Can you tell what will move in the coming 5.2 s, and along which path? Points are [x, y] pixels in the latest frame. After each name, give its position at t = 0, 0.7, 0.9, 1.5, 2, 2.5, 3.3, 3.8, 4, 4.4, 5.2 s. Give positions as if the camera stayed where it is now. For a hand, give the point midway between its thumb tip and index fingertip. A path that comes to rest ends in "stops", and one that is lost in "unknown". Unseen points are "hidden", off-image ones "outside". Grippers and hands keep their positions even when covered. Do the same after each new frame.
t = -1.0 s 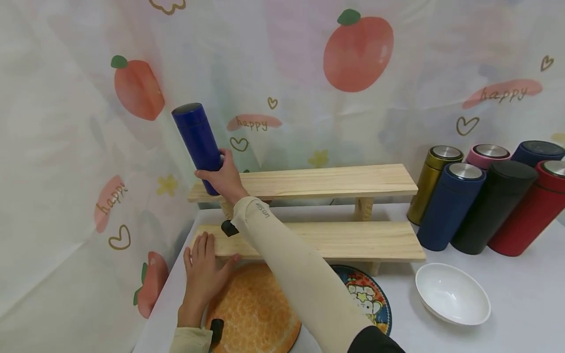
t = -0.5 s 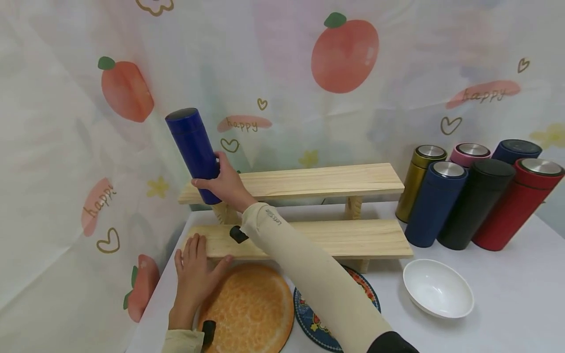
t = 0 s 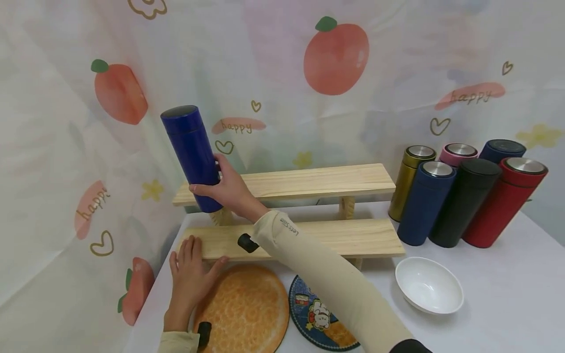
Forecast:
glossy royal blue thermos: [193, 158] [219, 172] [226, 175] [262, 186] [297, 186] [337, 188] [398, 187] [436, 187] [453, 190] [462, 198] [452, 209]
right hand: [211, 170] [233, 186] [240, 190] [273, 200] [306, 199] [347, 200] [405, 197] [437, 192] [453, 194] [462, 200] [456, 214]

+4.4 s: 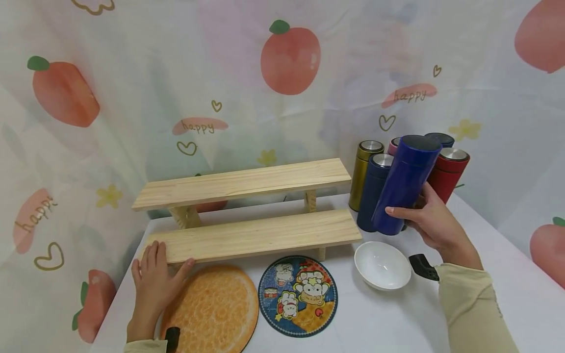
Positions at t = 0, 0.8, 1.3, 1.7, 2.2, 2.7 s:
glossy royal blue thermos: [405, 185] [399, 196] [392, 206] [392, 210] stops
right hand: [405, 188] [402, 200] [399, 211] [398, 215] [398, 218] [408, 203]

